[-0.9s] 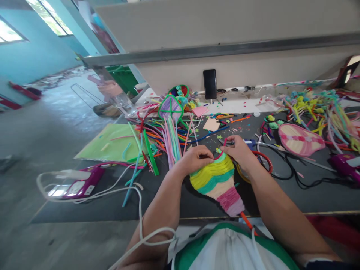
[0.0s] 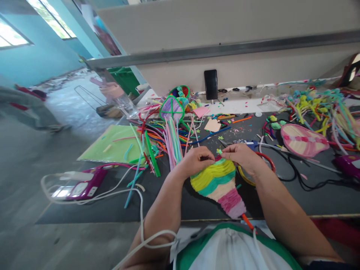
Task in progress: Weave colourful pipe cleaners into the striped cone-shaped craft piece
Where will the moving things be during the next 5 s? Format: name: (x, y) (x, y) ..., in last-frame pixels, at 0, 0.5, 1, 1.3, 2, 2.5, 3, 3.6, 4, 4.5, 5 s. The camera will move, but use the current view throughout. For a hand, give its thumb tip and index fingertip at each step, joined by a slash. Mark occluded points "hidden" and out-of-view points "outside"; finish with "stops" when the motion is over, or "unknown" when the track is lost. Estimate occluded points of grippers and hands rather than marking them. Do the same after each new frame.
striped cone-shaped craft piece: (218, 184) (217, 185) (218, 183) (217, 184) (219, 183) (220, 184) (221, 184) (221, 192) (219, 192) stops
magenta pipe cleaner: (209, 161) (204, 160) (206, 159) (203, 159) (209, 159) (214, 158) (215, 159) (212, 166) (203, 170) (206, 168) (207, 170)
left hand: (215, 162)/(215, 162) (207, 149)/(208, 151) (211, 159)/(211, 151) (206, 150)/(206, 146) (213, 158)/(215, 158) (216, 159)/(219, 158) (218, 160)/(221, 160) (222, 151)/(224, 155) (207, 149)/(209, 148) (219, 160)/(219, 161) (217, 160)/(215, 163)
right hand: (220, 155)/(221, 156) (221, 154)/(221, 156) (221, 152)/(219, 142) (221, 152)/(220, 143) (221, 154)/(220, 145) (221, 155)/(223, 148) (225, 155)/(224, 154) (222, 161)/(223, 161) stops

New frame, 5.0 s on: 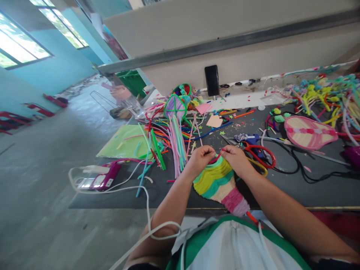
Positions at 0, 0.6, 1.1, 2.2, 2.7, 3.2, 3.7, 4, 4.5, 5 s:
striped cone-shaped craft piece: (218, 184) (223, 183) (224, 182) (224, 183) (226, 189) (227, 190) (225, 185) (223, 181) (235, 161) (220, 152)
magenta pipe cleaner: (207, 164) (198, 169) (192, 166) (191, 168) (192, 171) (194, 172) (191, 170) (190, 162) (213, 135) (204, 121)
left hand: (217, 154)/(215, 156) (215, 162)/(217, 158) (217, 163)/(219, 163) (218, 163)/(218, 163) (220, 168)/(220, 172) (221, 169)/(221, 173) (220, 165)/(220, 163) (221, 158)/(223, 156) (208, 152)/(206, 149) (208, 131)/(209, 127)
right hand: (220, 151)/(221, 156) (223, 148)/(223, 152) (224, 148)/(224, 152) (219, 150)/(221, 153) (219, 152)/(224, 159) (219, 152)/(224, 158) (223, 145)/(222, 151) (223, 148)/(223, 149) (247, 134)/(244, 128) (255, 125)/(251, 123)

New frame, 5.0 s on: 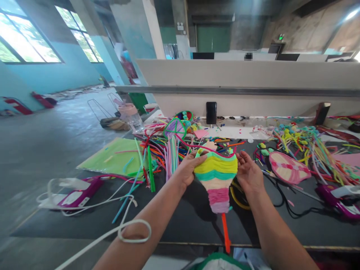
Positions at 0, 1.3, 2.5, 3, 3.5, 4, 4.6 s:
striped cone-shaped craft piece: (217, 177) (212, 198) (208, 202) (208, 205) (205, 190) (211, 188) (209, 190)
magenta pipe cleaner: (205, 148) (222, 174) (219, 180) (219, 182) (211, 165) (213, 164) (214, 166)
left hand: (208, 157)/(208, 153) (211, 167)/(216, 171) (214, 176)/(214, 174) (215, 179)/(215, 175) (207, 166)/(206, 163) (215, 166)/(214, 158) (215, 166)/(211, 161)
right hand: (246, 157)/(244, 154) (223, 178)/(224, 179) (221, 183)/(224, 184) (220, 184)/(223, 184) (222, 171)/(219, 167) (222, 170)/(218, 167) (221, 171)/(216, 172)

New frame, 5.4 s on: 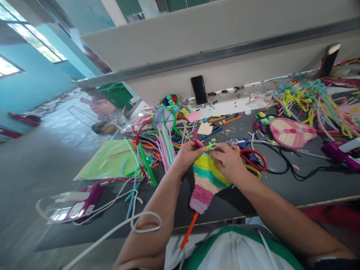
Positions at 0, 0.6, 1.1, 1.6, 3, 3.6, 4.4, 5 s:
striped cone-shaped craft piece: (208, 178) (207, 180) (194, 165) (199, 164) (209, 176) stops
magenta pipe cleaner: (208, 153) (207, 155) (192, 139) (195, 140) (210, 149) (214, 149) (218, 152) (215, 152)
left hand: (208, 149)/(204, 147) (208, 151)/(201, 150) (183, 139)/(178, 140) (188, 138)/(182, 139) (194, 143)/(193, 142) (199, 143)/(194, 143) (203, 145)/(202, 144) (203, 146)/(200, 148)
right hand: (217, 157)/(208, 155) (214, 158)/(206, 157) (231, 141)/(231, 132) (216, 142)/(214, 135) (198, 153)/(201, 149) (201, 151)/(202, 150) stops

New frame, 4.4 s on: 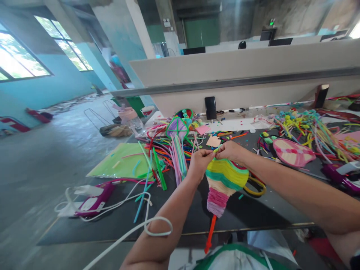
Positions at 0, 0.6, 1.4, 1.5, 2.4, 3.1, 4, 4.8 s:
striped cone-shaped craft piece: (224, 182) (222, 182) (220, 180) (221, 179) (225, 187) (224, 187) (221, 194) (216, 166)
magenta pipe cleaner: (229, 161) (227, 161) (225, 158) (225, 157) (229, 164) (233, 168) (234, 172) (215, 143)
left hand: (216, 153)/(215, 153) (216, 155)/(213, 157) (214, 154)/(211, 157) (214, 154)/(212, 157) (218, 157)/(216, 160) (220, 158)/(216, 163) (221, 165)/(218, 167) (202, 143)/(201, 145)
right hand: (216, 157)/(217, 159) (215, 158)/(216, 160) (224, 151)/(223, 151) (226, 153)/(224, 152) (224, 164)/(226, 166) (223, 159)/(223, 158) (209, 155)/(210, 157) (233, 146)/(230, 142)

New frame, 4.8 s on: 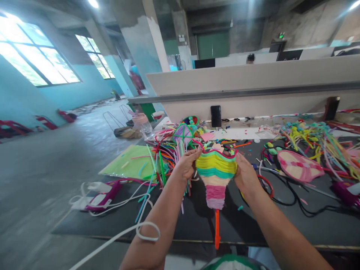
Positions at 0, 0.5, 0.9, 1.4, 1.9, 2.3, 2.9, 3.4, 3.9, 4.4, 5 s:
striped cone-shaped craft piece: (216, 174) (217, 177) (218, 178) (217, 180) (217, 181) (219, 183) (222, 202) (225, 207) (226, 208) (226, 210) (229, 213)
magenta pipe cleaner: (216, 151) (217, 153) (219, 154) (217, 156) (217, 157) (218, 157) (215, 173) (226, 178) (226, 179) (228, 182) (231, 187)
left hand: (203, 151)/(203, 152) (201, 153)/(204, 152) (202, 153)/(206, 153) (202, 157)/(206, 157) (202, 157)/(207, 158) (203, 160)/(204, 159) (209, 176)/(209, 173) (214, 178)/(212, 175) (213, 181)/(215, 178) (217, 183)/(218, 178) (219, 188)/(219, 189)
right hand: (233, 155)/(231, 151) (236, 158)/(231, 152) (239, 158)/(237, 153) (236, 160)/(235, 159) (233, 160)/(232, 160) (233, 162)/(231, 160) (208, 171)/(207, 170) (214, 174)/(212, 174) (213, 176)/(213, 175) (208, 176)/(210, 178) (213, 179)/(210, 179)

